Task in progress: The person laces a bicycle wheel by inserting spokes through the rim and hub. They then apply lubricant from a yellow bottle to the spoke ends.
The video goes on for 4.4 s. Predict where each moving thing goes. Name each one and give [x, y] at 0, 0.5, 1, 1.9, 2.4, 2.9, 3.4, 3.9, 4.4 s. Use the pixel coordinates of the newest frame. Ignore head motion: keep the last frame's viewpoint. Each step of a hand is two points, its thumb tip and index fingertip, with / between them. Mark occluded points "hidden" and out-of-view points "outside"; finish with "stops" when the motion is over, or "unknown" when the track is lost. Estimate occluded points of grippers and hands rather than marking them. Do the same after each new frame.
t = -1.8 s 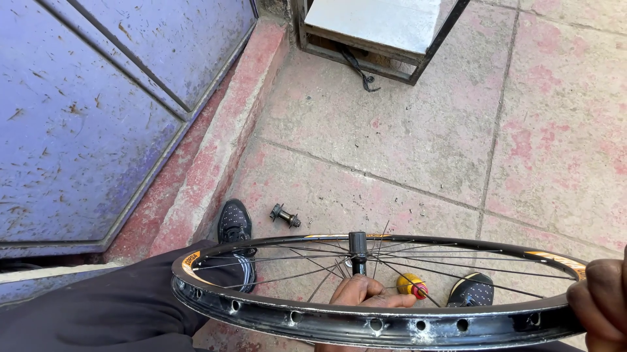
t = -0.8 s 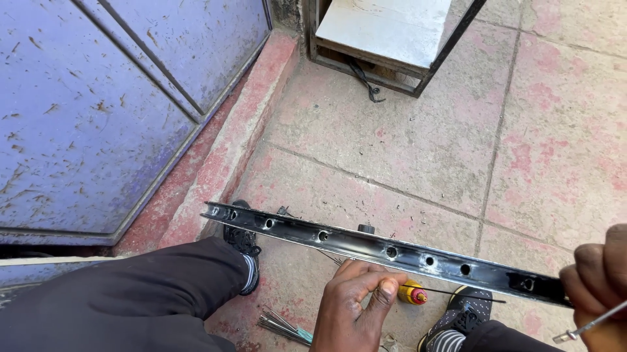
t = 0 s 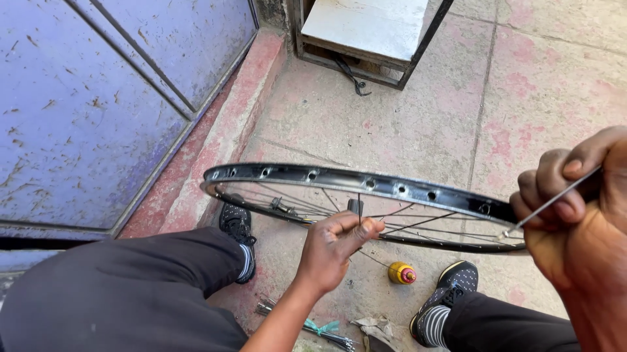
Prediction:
black bicycle wheel: [362, 207] [366, 218] [367, 189] [370, 191] [368, 209] [353, 226] [338, 220] [334, 225] [332, 227]
loose metal spoke: [560, 196] [558, 188] [525, 111] [536, 111] [560, 137] [548, 133] [547, 116] hidden hidden
left hand: [375, 225]/[382, 230] [375, 222]/[381, 225] [368, 187]/[375, 197] [367, 194]/[374, 197] [379, 212]/[385, 202] [395, 237]/[397, 191] [403, 256]/[407, 227] [406, 259]/[419, 221] [402, 258]/[421, 221]
right hand: [620, 132]/[584, 174] outside/[587, 171] [580, 64]/[564, 111] [583, 60]/[563, 98] outside/[562, 137] [609, 93]/[538, 137] [531, 128]/[478, 162] [524, 186]/[485, 200] [473, 230]/[464, 225]

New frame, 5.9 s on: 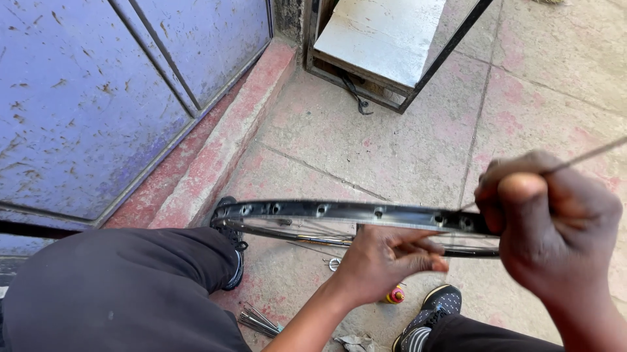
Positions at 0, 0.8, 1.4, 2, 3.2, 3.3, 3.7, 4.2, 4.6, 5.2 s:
black bicycle wheel: [367, 227] [380, 216] [380, 214] [378, 210] [380, 207] stops
loose metal spoke: [558, 168] [506, 162] [508, 157] [511, 154] [512, 150] [513, 151] [513, 149] [499, 159] [512, 172] hidden
left hand: [439, 262]/[441, 238] [430, 213]/[443, 200] [430, 214]/[440, 193] [428, 214]/[440, 191] [430, 210]/[441, 188] [431, 209]/[443, 188] [433, 202]/[448, 188] [440, 198]/[440, 191] [431, 200]/[435, 196] [433, 217]/[427, 216]
right hand: [511, 170]/[484, 196] [557, 117]/[530, 151] [563, 119]/[528, 143] [561, 123]/[535, 142] [564, 121]/[536, 137] [563, 119]/[534, 137] [565, 117]/[536, 138] [555, 128]/[526, 146] [567, 118]/[550, 164] [497, 241]/[509, 225]

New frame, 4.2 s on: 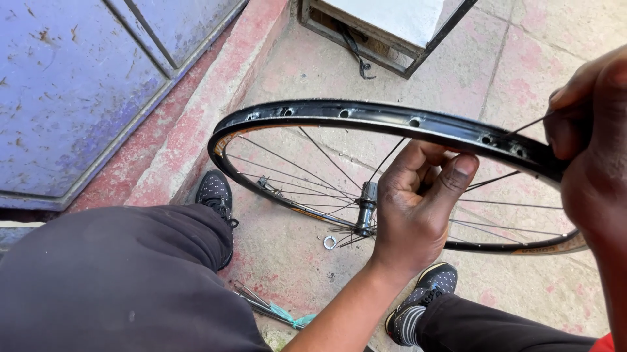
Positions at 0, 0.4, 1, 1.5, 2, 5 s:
black bicycle wheel: [390, 178] [386, 173] [388, 175] [386, 180] [391, 165] [390, 173]
loose metal spoke: [541, 119] [552, 135] hidden hidden hidden hidden
left hand: [468, 166]/[467, 158] [455, 168]/[462, 164] [457, 189]/[446, 188] [457, 189]/[444, 191] [461, 185]/[451, 189] [473, 177]/[474, 165]
right hand: outside/[572, 103] outside/[605, 125] [530, 217]/[548, 197] [524, 208]/[532, 216] outside/[552, 159] unknown

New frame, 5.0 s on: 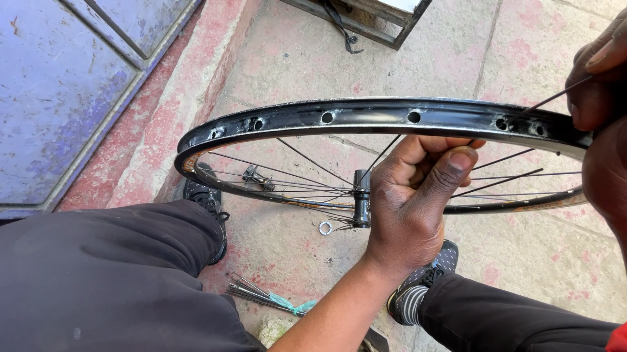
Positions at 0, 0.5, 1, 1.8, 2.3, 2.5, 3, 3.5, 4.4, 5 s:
loose metal spoke: hidden hidden [567, 93] [561, 88] [566, 92] [567, 92] [560, 106] [548, 115] [539, 110] [551, 100]
left hand: [466, 162]/[468, 148] [466, 162]/[465, 148] [476, 164]/[468, 156] [467, 151]/[457, 127] [471, 150]/[463, 133] [472, 147]/[472, 137] [479, 161]/[481, 168] [462, 153]/[483, 157] [478, 154]/[450, 199] [475, 153]/[481, 160]

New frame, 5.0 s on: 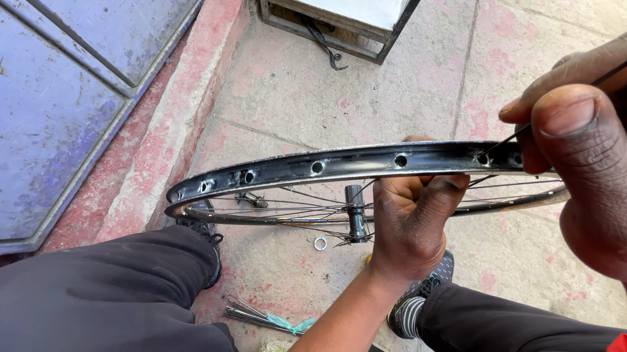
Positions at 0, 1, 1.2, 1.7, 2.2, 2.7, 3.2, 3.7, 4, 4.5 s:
black bicycle wheel: [367, 188] [370, 181] [370, 181] [371, 182] [368, 183] [367, 185] [365, 188] [368, 189] [381, 188] [397, 188]
loose metal spoke: [529, 126] [531, 104] [546, 77] [529, 109] [524, 116] [543, 84] [543, 103] [546, 87] [553, 61] [539, 63]
left hand: [460, 177]/[466, 184] [458, 172]/[457, 181] [454, 170]/[459, 168] [448, 174]/[451, 186] [450, 181]/[446, 176] [452, 175]/[461, 178] [441, 173]/[436, 204] [428, 173]/[454, 173] [436, 190]/[455, 166] [400, 259]/[394, 248]
right hand: [565, 105]/[528, 109] [566, 78]/[518, 103] [545, 72]/[515, 95] [562, 75]/[540, 88] [571, 75]/[545, 90] [543, 74]/[535, 85] [615, 52]/[568, 80] outside/[565, 59] outside/[561, 38] outside/[553, 35]

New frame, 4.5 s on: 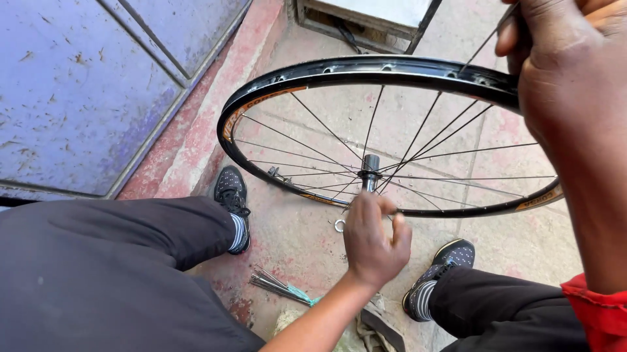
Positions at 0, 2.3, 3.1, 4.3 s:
black bicycle wheel: [387, 145] [387, 154] [391, 162] [348, 137]
loose metal spoke: [495, 31] [485, 37] outside [546, 20]
right hand: outside/[502, 8] [497, 1]/[483, 36] outside [520, 32]/[489, 47]

